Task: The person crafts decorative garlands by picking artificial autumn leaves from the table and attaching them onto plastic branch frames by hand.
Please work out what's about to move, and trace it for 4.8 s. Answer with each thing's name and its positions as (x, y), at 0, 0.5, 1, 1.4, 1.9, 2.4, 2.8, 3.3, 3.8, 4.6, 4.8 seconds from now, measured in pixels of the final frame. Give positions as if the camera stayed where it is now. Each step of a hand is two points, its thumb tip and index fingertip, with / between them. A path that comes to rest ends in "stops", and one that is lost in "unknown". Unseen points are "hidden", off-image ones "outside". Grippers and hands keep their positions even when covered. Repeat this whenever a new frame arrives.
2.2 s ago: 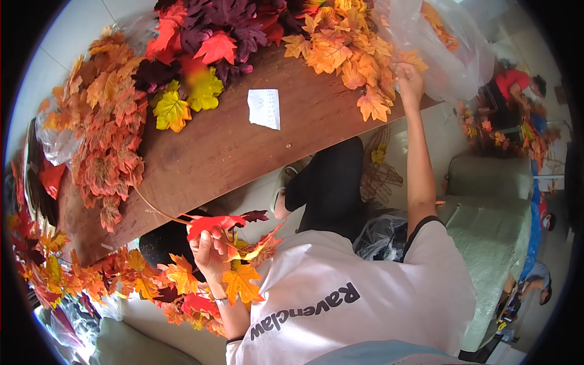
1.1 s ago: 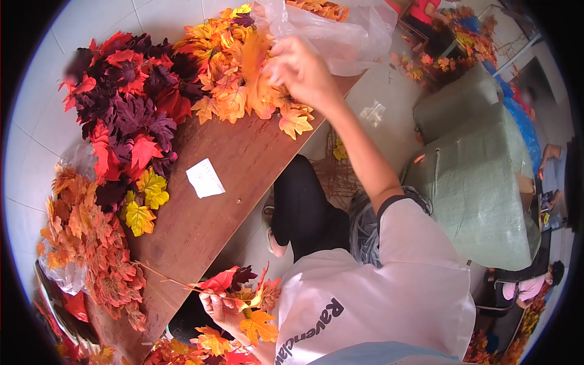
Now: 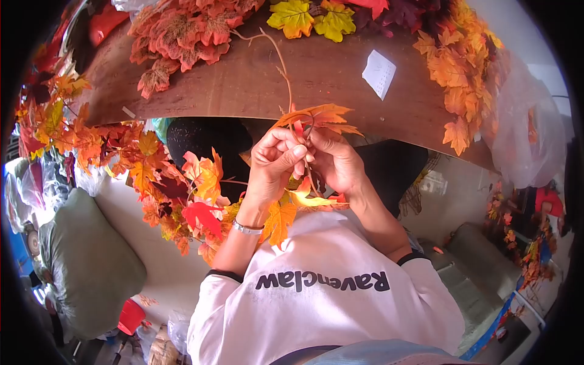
autumn leaf garland on a brown branch frame: (205, 193) (205, 192) (208, 189) (209, 188) (202, 189) (187, 188) (179, 192) (175, 193) (176, 196) (186, 205) (187, 206)
pointed orange maple leaf sprig: (315, 119) (312, 109) (315, 108) (316, 117) (325, 137) (295, 149) (297, 146) (282, 156) (277, 157) (308, 174) (313, 170)
yellow-green leaf sprig: (312, 18) (312, 18) (312, 18) (312, 18) (312, 18) (312, 18) (306, 19) (309, 9) outside (308, 111) (305, 91)
left hand: (300, 147)/(298, 143) (299, 148)/(295, 146) (302, 148)/(296, 145) (299, 147)/(293, 143) (299, 157)/(302, 145) (257, 143)/(257, 135) (254, 149)/(251, 143) (247, 148)/(243, 143) (246, 156)/(238, 150) (284, 146)/(277, 144) (288, 147)/(280, 144)
right hand: (316, 132)/(306, 132) (315, 131)/(308, 136) (319, 130)/(311, 136) (314, 142)/(303, 137) (314, 155)/(301, 145) (304, 94)/(300, 97) (322, 8)/(322, 3) outside outside (300, 140)/(292, 133) (306, 129)/(294, 123)

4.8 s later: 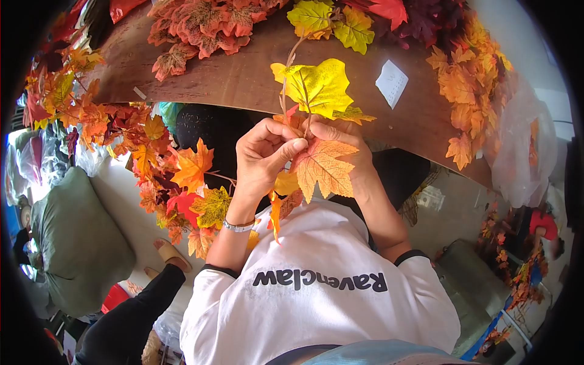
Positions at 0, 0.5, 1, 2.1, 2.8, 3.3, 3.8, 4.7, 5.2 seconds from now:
autumn leaf garland on a brown branch frame: (193, 190) (194, 190) (194, 187) (186, 193) (163, 199) (163, 198) (149, 201) (144, 189) (136, 169)
pointed orange maple leaf sprig: (324, 167) (322, 171) (321, 173) (339, 183) (265, 221) (280, 200) (266, 217) (249, 210) (247, 183)
yellow-green leaf sprig: (321, 91) (320, 97) (304, 119) (319, 151) (275, 168) (262, 193) (240, 211) (224, 198) (217, 167)
left hand: (302, 142)/(294, 138) (301, 145)/(294, 141) (297, 139)/(292, 132) (287, 122)/(290, 113) (247, 152)/(247, 150) (238, 170)/(235, 162) (237, 176)/(232, 161) (216, 177)/(219, 172) (210, 159)/(214, 153)
right hand: (321, 126)/(309, 120) (315, 131)/(308, 125) (322, 134)/(310, 121) (314, 148)/(295, 126) (277, 170)/(263, 156) (293, 175)/(279, 167) (208, 11)/(215, 5) (163, 3)/(159, 3) outside

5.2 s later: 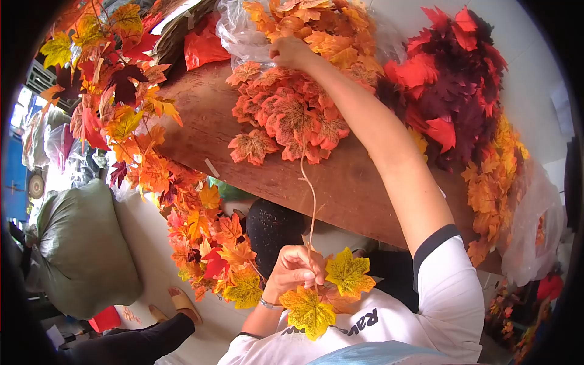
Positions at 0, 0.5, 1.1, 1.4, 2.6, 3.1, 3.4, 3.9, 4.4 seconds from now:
autumn leaf garland on a brown branch frame: (230, 266) (232, 263) (238, 285) (253, 289) (271, 292) (277, 289) (274, 286) (276, 287) (268, 293)
pointed orange maple leaf sprig: (339, 299) (341, 297) (351, 309) (329, 317) (337, 316) (342, 316) (340, 314) (339, 314) (333, 313)
yellow-green leaf sprig: (328, 292) (329, 288) (341, 300) (360, 300) (367, 309) (372, 306) (372, 305) (368, 308) (363, 311)
coral leaf sprig with brown veins: hidden hidden (371, 66) (419, 165) (375, 229) (384, 234) (384, 233) (385, 243) (377, 245)
left hand: (310, 276)/(312, 272) (313, 268)/(315, 265) (333, 268)/(332, 266) (358, 261)/(357, 255) (371, 265)/(368, 264) (371, 264)/(367, 260) (371, 260)/(367, 258) (369, 267)/(368, 258) (363, 255)/(364, 253)
right hand: (277, 58)/(275, 57) (282, 68)/(280, 64) (395, 28)/(399, 26) (424, 189)/(419, 169) (382, 250)/(372, 233) (380, 256)/(377, 247) (377, 255)/(374, 246) (377, 262)/(373, 250) (377, 262)/(353, 255)

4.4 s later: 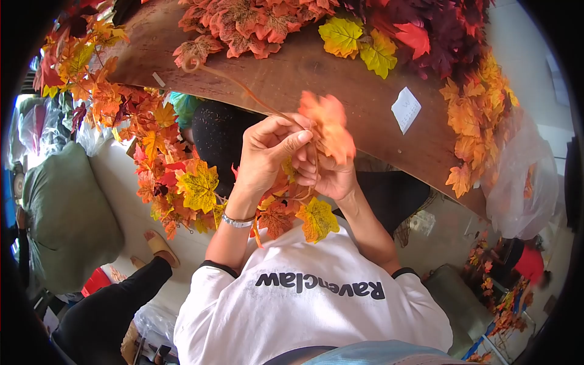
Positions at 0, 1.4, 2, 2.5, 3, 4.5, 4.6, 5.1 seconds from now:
autumn leaf garland on a brown branch frame: (193, 187) hidden (198, 180) (202, 186) (200, 184) (162, 195) (150, 182) (162, 163)
yellow-green leaf sprig: (315, 216) hidden (302, 202) (294, 215) (293, 212) (129, 211) (107, 206) (193, 152)
coral leaf sprig with brown veins: (327, 126) hidden (340, 158) (326, 182) (323, 179) hidden hidden hidden
golden orange broad leaf sprig: hidden hidden (324, 108) (319, 107) (324, 106) (103, 270) (100, 258) (233, 201)

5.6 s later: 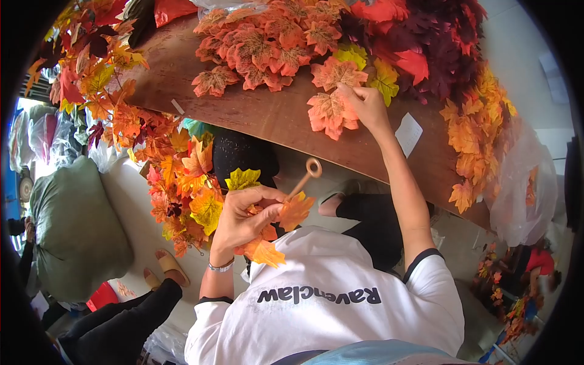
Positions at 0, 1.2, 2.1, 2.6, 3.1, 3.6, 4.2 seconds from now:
yellow-green leaf sprig: (242, 181) (229, 183) (246, 169) (265, 166) (265, 164) (265, 164) (256, 167)
golden orange broad leaf sprig: (278, 230) (255, 224) (302, 206) (312, 234) (314, 233) (313, 234) (307, 233)
coral leaf sprig with brown veins: (334, 96) (319, 76) (395, 145) (314, 115) (313, 116) (320, 128) (332, 148)
coral two-leaf sprig with brown centers: (336, 91) (327, 92) (328, 83) stops
left hand: (281, 205)/(281, 200) (251, 201)/(251, 194) (298, 168)/(298, 158) (310, 172)/(309, 169) (309, 172)/(305, 165) (310, 172)/(306, 168) (304, 168)/(301, 162)
right hand: (343, 89)/(356, 101) (345, 67)/(343, 64) (378, 163)/(371, 135) (329, 153)/(311, 159) (328, 154)/(311, 160) (324, 157)/(313, 160) (317, 174)/(317, 155)

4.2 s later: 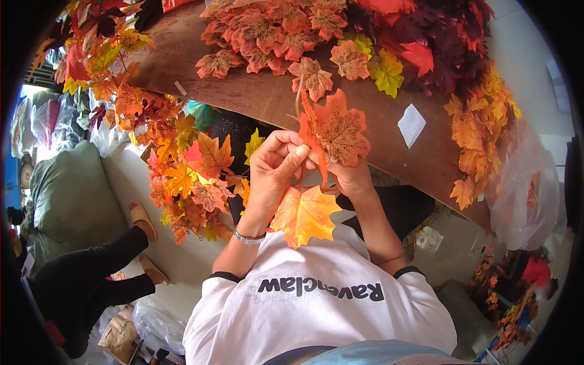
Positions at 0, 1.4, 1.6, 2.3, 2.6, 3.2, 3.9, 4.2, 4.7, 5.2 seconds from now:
autumn leaf garland on a brown branch frame: (199, 177) (121, 137) (68, 143) (98, 33) (101, 27) (108, 31) (115, 36) (120, 56) stops
right hand: (316, 154)/(317, 135) (273, 119)/(271, 114) (272, 116)/(270, 113) (271, 114)/(267, 110) (271, 114)/(267, 110) (270, 116)/(267, 112) (269, 116)/(267, 112) (271, 115)/(268, 110) (365, 207)/(360, 204) (410, 240)/(408, 239)

